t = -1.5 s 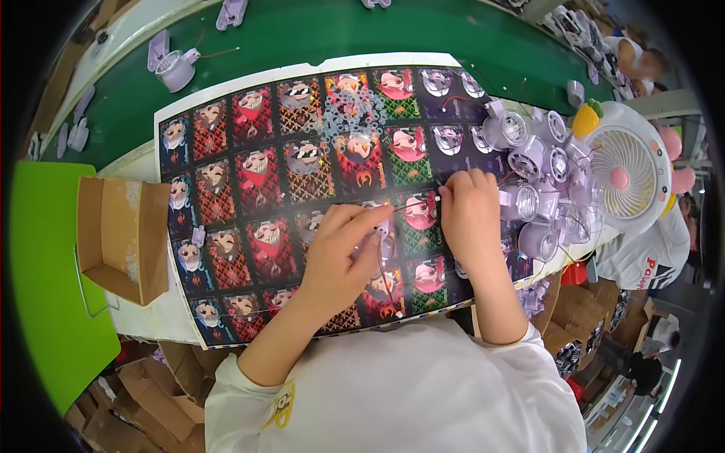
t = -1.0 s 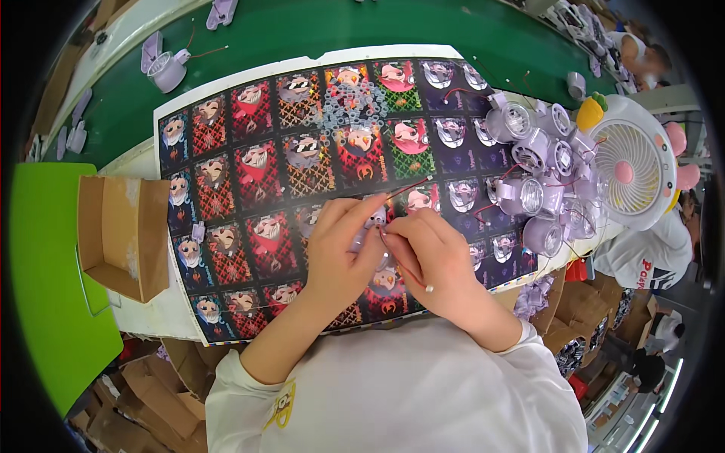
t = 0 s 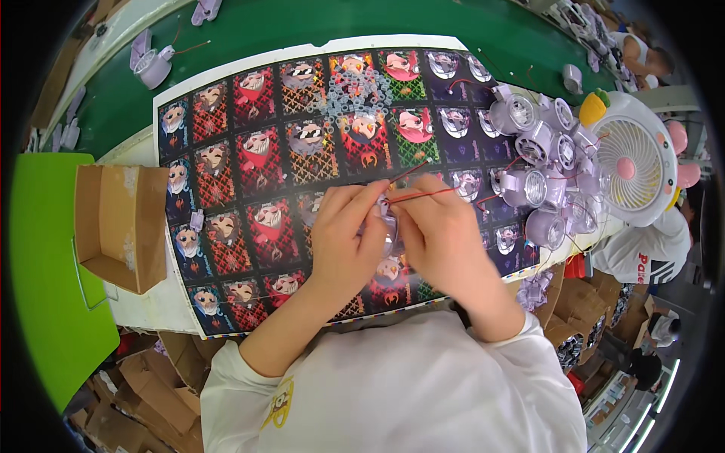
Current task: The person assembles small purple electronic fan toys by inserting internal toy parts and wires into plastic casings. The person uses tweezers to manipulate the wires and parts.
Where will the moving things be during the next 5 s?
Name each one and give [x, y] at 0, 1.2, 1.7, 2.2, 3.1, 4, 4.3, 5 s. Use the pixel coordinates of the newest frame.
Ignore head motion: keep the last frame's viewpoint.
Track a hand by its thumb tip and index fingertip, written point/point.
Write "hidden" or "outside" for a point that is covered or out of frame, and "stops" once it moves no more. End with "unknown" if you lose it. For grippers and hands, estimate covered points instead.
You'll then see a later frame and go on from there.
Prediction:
purple fan housing with wires: [386, 226] [350, 262] hidden hidden [369, 239] [373, 228] [384, 228] [357, 237]
thin metal tool with blue end: [393, 204] hidden [387, 106] [387, 106] [387, 106] [391, 220] [395, 208] [445, 154]
left hand: [369, 208]/[382, 181] [355, 246]/[361, 232] [397, 238]/[401, 227] [396, 239]/[407, 214] [378, 232]/[392, 203] [379, 226]/[387, 189] [379, 220]/[387, 186] [343, 206]/[361, 192]
right hand: [406, 211]/[396, 196] [364, 128]/[366, 120] [417, 241]/[431, 228] [432, 221]/[428, 215] [400, 223]/[388, 219] [402, 229]/[401, 220] [401, 221]/[397, 207] [451, 169]/[447, 149]

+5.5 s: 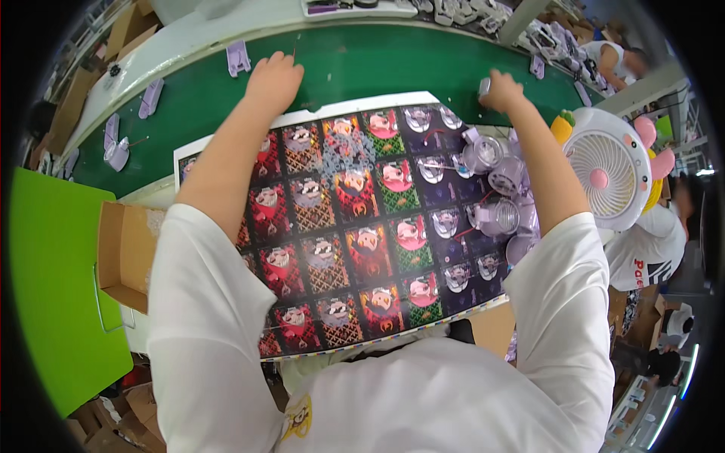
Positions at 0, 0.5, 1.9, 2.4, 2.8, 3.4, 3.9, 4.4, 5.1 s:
purple fan housing with wires: [268, 196] [198, 125] stops
purple fan housing with wires: [486, 88] [324, 249] hidden hidden hidden [360, 270] [360, 270] [359, 269] [375, 273]
thin metal tool with blue end: [444, 168] [444, 168] [444, 168] [444, 168] [444, 168] [444, 168] [444, 168] [399, 212] [390, 240]
left hand: [296, 77]/[297, 72] [311, 183]/[350, 183] [381, 285]/[379, 278] [390, 276]/[392, 251] [387, 266]/[386, 250] [362, 263]/[371, 239] [366, 264]/[377, 241] [369, 264]/[377, 241] [377, 270]/[386, 244]
right hand: [485, 96]/[495, 74] [381, 257]/[357, 248] [404, 278]/[405, 273] [409, 274]/[409, 267] [419, 250]/[418, 241] [382, 254]/[376, 248] [408, 228]/[398, 219] [414, 229]/[415, 222] [400, 257]/[397, 249]

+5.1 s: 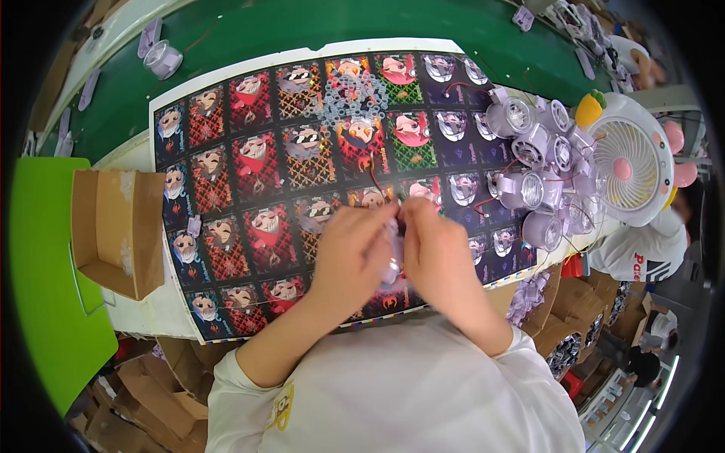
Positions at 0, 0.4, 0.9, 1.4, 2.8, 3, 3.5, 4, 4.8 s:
purple fan housing with wires: [392, 251] [398, 253] [405, 257] [405, 257] [344, 232] [326, 274] [338, 245] [349, 217] [342, 208]
thin metal tool with blue end: [401, 204] [410, 239] [415, 237] [414, 238] [441, 153] stops
left hand: [381, 238]/[394, 207] [388, 240]/[396, 210] [389, 245]/[404, 216] [389, 242]/[403, 215] [361, 266]/[383, 264] [361, 269]/[376, 257] [386, 253]/[389, 240] [384, 262]/[387, 239] [372, 251]/[378, 237]
right hand: [409, 223]/[406, 214] [425, 248]/[421, 245] [423, 252]/[424, 245] [424, 256]/[424, 251] [329, 139]/[343, 134] [338, 135]/[345, 127] [416, 251]/[418, 239] [414, 266]/[415, 253] [413, 256]/[415, 247]

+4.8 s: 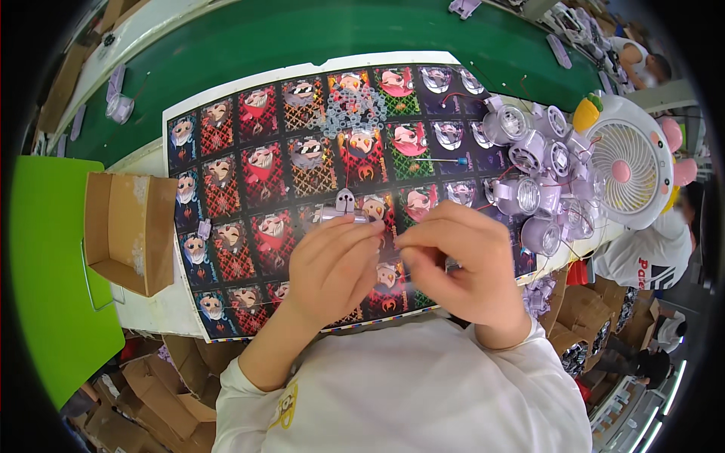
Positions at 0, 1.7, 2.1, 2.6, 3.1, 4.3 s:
purple fan housing with wires: [343, 213] [376, 245] [374, 242] [374, 234] [371, 253] [366, 251]
thin metal tool with blue end: [439, 160] [383, 237] [379, 233] [374, 223] hidden [425, 124]
left hand: [372, 254]/[377, 240] [357, 236]/[371, 204] [361, 235]/[370, 204] [360, 227]/[365, 198] [363, 232]/[367, 210] [357, 232]/[368, 207]
right hand: [409, 258]/[410, 249] [406, 232]/[405, 222] [404, 254]/[385, 230] [395, 238]/[382, 211] [381, 227]/[384, 221] [382, 226]/[370, 216]

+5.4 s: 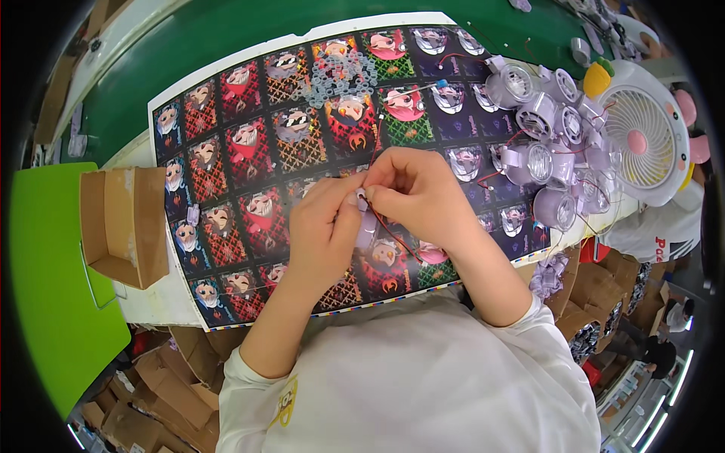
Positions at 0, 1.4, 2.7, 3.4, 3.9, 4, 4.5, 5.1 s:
purple fan housing with wires: [366, 224] [117, 96] stops
purple fan housing with wires: [580, 51] hidden hidden hidden hidden hidden hidden [373, 222]
left hand: [351, 199]/[362, 181] [239, 222]/[242, 188] [357, 244]/[359, 217] [380, 237]/[382, 215] [377, 235]/[377, 217] [379, 238]/[378, 222] [376, 220]/[376, 199] [371, 211]/[377, 175]
right hand: [370, 193]/[368, 191] [554, 40]/[564, 46] [367, 117]/[370, 113] [401, 236]/[404, 221] [399, 225]/[400, 192] [401, 228]/[400, 193] [411, 206]/[406, 201] [386, 201]/[378, 189]

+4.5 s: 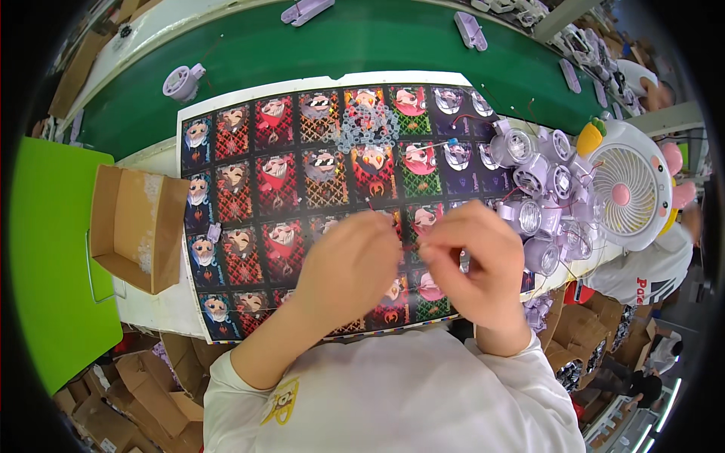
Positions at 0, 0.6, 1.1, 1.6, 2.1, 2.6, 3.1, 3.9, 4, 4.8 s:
purple fan housing with wires: hidden [386, 261] [392, 255] [389, 256] [388, 253] [387, 255] [372, 278] hidden hidden [370, 247]
thin metal tool with blue end: [432, 145] [432, 145] [425, 154] [395, 246] [392, 234] [416, 205] [400, 200] [408, 199] stops
left hand: [390, 260]/[393, 242] [384, 250]/[391, 220] [382, 245]/[393, 216] [376, 243]/[391, 214] [373, 235]/[388, 210] [368, 234]/[384, 212] [331, 288]/[331, 273] [368, 274]/[382, 254] [373, 270]/[383, 252] [361, 244]/[364, 221]
right hand: [425, 251]/[423, 248] [399, 243]/[394, 233] [434, 156]/[433, 149] [406, 256]/[403, 248] [406, 244]/[401, 236] [433, 213]/[428, 210] [409, 183]/[401, 169] [398, 239]/[393, 231] [397, 272]/[388, 259] [432, 210]/[433, 199]

